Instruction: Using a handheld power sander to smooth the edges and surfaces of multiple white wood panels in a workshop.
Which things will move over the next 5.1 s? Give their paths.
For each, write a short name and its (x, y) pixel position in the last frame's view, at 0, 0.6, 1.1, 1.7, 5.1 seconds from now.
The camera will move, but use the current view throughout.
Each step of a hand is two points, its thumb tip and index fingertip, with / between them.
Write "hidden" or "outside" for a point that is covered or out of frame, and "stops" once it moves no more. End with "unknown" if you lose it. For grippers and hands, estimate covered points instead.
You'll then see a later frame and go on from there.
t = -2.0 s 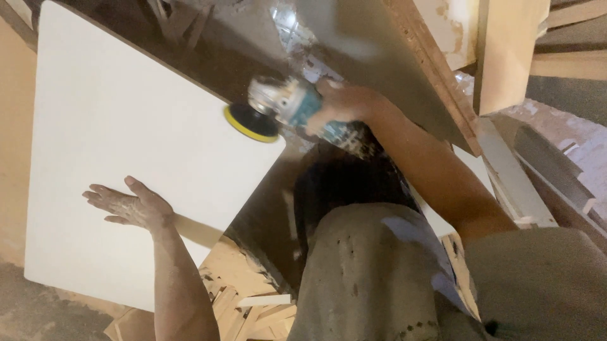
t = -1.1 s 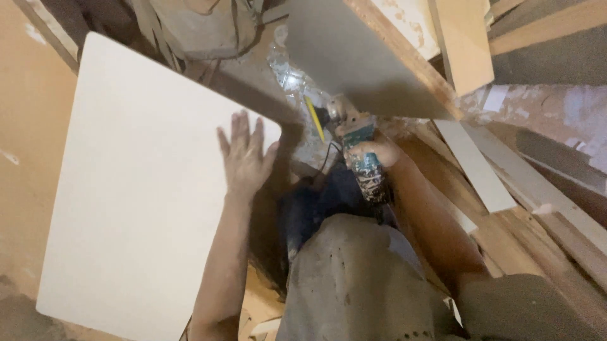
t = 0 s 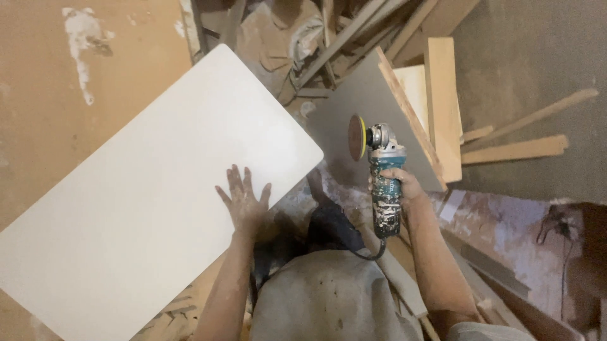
teal power sander with yellow disc: (384, 172) (302, 48) (286, 41) outside hidden
white panel with rounded corners: (161, 208) (188, 172) (194, 156) (208, 148) (69, 164)
left hand: (271, 184)/(246, 170) (176, 153)/(146, 163) (177, 146)/(148, 155) (168, 132)/(149, 155) outside
right hand: (380, 168)/(391, 182) (300, 53)/(296, 52) (288, 46)/(285, 47) outside/(246, 2) unknown

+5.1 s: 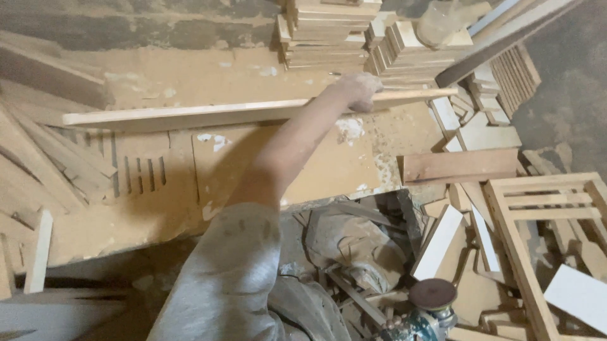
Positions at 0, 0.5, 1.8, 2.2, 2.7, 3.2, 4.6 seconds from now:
teal power sander with yellow disc: hidden (389, 306) (468, 140) (377, 118) (439, 128) (515, 119) (536, 128)
white panel with rounded corners: (261, 112) (268, 90) (256, 126) (249, 127) (260, 127) (302, 129) (280, 127)
left hand: (374, 109)/(376, 95) (308, 80)/(293, 65) (243, 134)/(224, 119) (247, 138)/(231, 131) (248, 134)/(230, 131) (234, 141)/(216, 130) (264, 130)/(242, 115)

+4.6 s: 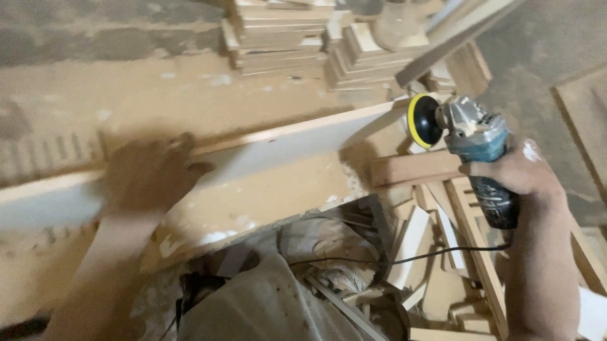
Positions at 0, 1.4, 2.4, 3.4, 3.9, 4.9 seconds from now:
teal power sander with yellow disc: (477, 144) (157, 178) (389, 129) (355, 255) (360, 266) (391, 283)
white panel with rounded corners: (223, 163) (155, 184) (177, 179) (207, 169) (233, 160) (332, 53)
left hand: (204, 169)/(177, 156) (23, 237)/outside (31, 236)/(26, 212) (263, 136)/(248, 121) (278, 125)/(249, 111) outside
right hand: (463, 167)/(470, 147) (182, 224)/(188, 175) (385, 162)/(391, 142) (351, 255)/(347, 249) (357, 265)/(357, 257) (389, 282)/(390, 272)

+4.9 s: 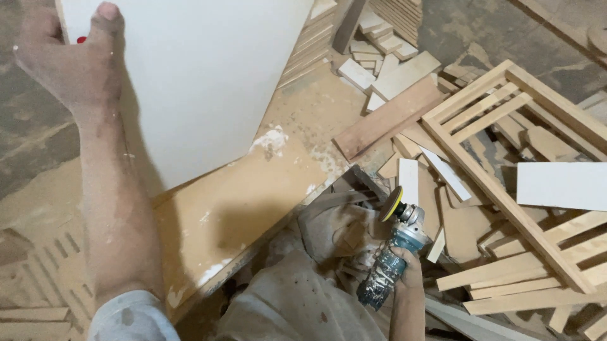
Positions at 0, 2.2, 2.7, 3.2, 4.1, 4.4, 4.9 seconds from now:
teal power sander with yellow disc: (396, 251) hidden hidden hidden outside outside outside
white panel with rounded corners: (194, 76) (238, 22) hidden hidden hidden hidden hidden
left hand: (112, 8)/(74, 54) (312, 281)/(313, 262) outside outside outside outside outside

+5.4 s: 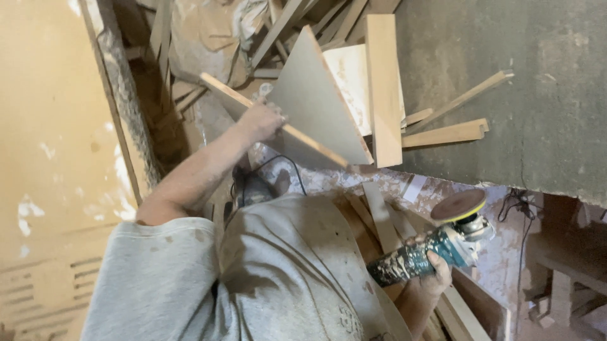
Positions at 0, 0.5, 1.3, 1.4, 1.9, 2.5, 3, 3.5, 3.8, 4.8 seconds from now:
teal power sander with yellow disc: (436, 248) (416, 199) (268, 133) (244, 134) (234, 119) (259, 116) (219, 114) (244, 78) (241, 90) (212, 109)
white panel with square corners: (273, 128) (213, 144) (195, 129) (196, 127) (189, 131) (192, 129) (185, 129) (179, 130) (184, 128) (192, 130)
left hand: (276, 132)/(280, 125) (227, 144)/(218, 141) (183, 166)/(176, 166) (184, 164)/(178, 165) (175, 168)/(173, 169) (175, 167)/(177, 170) (180, 151)/(184, 156) (180, 150)/(184, 158) (183, 150)/(184, 155) (180, 177)/(179, 174)
right hand: (431, 256)/(427, 238) (413, 208)/(401, 196) (251, 158)/(269, 134) (237, 159)/(252, 128) (238, 145)/(242, 107) (261, 142)/(270, 111) (226, 139)/(234, 107) (247, 108)/(256, 76) (244, 114)/(251, 82) (220, 129)/(217, 96)

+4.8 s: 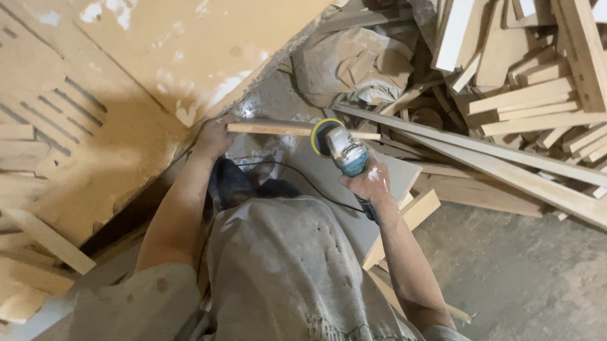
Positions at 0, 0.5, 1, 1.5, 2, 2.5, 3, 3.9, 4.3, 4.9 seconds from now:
teal power sander with yellow disc: (349, 157) (280, 147) (295, 152) (339, 157) (387, 160) (417, 208) (392, 241) (362, 210) (362, 226) (337, 241)
white panel with square corners: (299, 130) (305, 133) (306, 133) (302, 129) (300, 124) (303, 125) (303, 126) outside (197, 27) outside
left hand: (236, 131)/(237, 127) (231, 132)/(237, 122) (233, 132)/(239, 125) (229, 133)/(237, 126) (233, 132)/(231, 130) (252, 138)/(247, 126) (315, 126)/(303, 122) outside outside (258, 139)/(294, 127)
right hand: (341, 176)/(358, 153) (286, 175)/(295, 149) (299, 180)/(309, 155) (334, 182)/(349, 156) (373, 177)/(392, 167) (396, 207)/(406, 207) (380, 241)/(386, 234) (349, 208)/(358, 204) (346, 224)/(354, 222) (326, 238)/(331, 233)

